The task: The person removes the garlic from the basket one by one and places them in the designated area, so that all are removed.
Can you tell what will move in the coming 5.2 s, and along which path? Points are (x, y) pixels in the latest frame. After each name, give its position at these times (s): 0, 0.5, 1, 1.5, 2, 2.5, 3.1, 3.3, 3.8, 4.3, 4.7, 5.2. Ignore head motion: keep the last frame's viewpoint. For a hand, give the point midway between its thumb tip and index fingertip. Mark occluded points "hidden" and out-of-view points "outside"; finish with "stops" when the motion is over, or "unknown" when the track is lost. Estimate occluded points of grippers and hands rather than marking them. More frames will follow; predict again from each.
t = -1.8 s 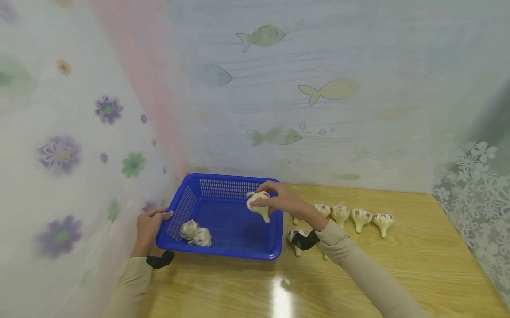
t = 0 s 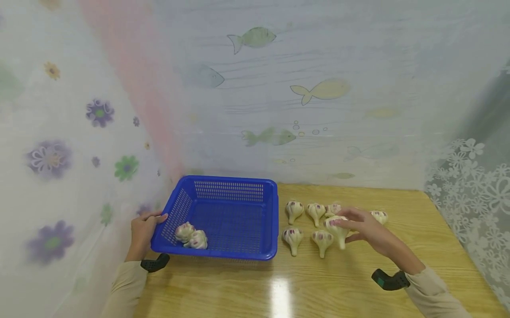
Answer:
white garlic bulb with purple streaks: (337, 228) (348, 237) (349, 246) (346, 244) stops
right hand: (334, 216) (345, 225) (346, 236) (343, 235) (345, 235) (345, 229) (316, 215) (299, 213) (256, 213) (227, 217) (212, 222) (202, 229)

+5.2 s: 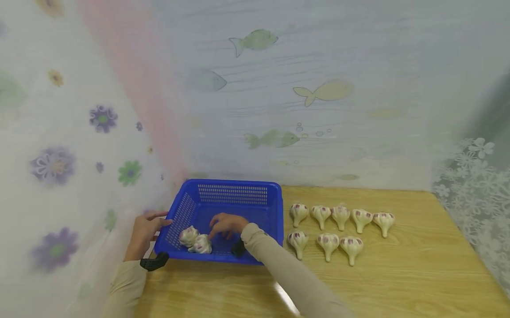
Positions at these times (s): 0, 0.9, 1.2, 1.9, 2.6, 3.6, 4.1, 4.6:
white garlic bulb with purple streaks: (202, 245) (208, 246) (213, 245) (226, 231) (237, 225) (260, 217) (279, 218) (303, 223)
right hand: (206, 233) (204, 242) (208, 238) (223, 227) (235, 220) (262, 212) (279, 213) (302, 215)

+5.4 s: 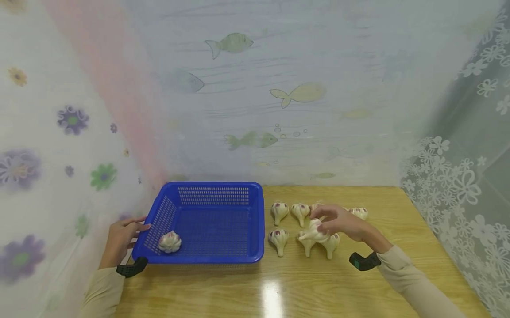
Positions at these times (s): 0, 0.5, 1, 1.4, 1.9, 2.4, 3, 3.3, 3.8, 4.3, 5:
white garlic bulb with purple streaks: (316, 231) (334, 236) (350, 237) (356, 241) (354, 242) (350, 242) stops
right hand: (312, 223) (332, 228) (343, 230) (349, 232) (345, 234) (338, 234) (339, 235) (342, 234) (334, 222) (303, 215) (251, 216)

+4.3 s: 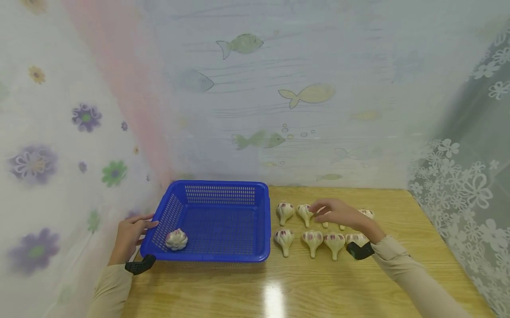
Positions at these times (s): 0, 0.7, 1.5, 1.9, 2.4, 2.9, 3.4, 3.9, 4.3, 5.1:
white garlic bulb with purple streaks: (176, 240) (176, 240) (176, 240) (176, 240) (176, 240) (175, 243) (172, 248) (170, 245) (184, 237) (208, 226)
right hand: (309, 216) (258, 215) (216, 220) (199, 224) (186, 232) (172, 239) (166, 245) (164, 243) (177, 231) (200, 222)

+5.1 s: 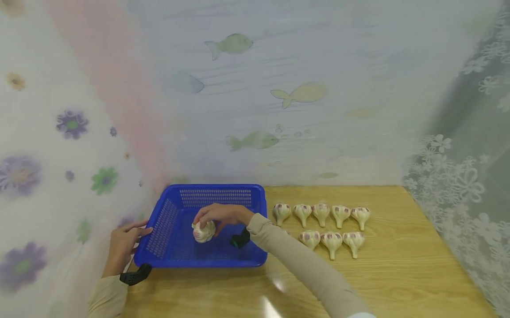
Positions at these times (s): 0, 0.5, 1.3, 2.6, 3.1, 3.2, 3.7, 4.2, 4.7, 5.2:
white garlic bulb with purple streaks: (204, 231) (221, 226) (253, 224) (312, 228) (335, 230) (341, 231) (367, 234) (375, 239) (377, 247) (376, 246)
right hand: (196, 226) (214, 222) (247, 218) (308, 222) (331, 223) (336, 224) (361, 225) (369, 228) (370, 238) (368, 238)

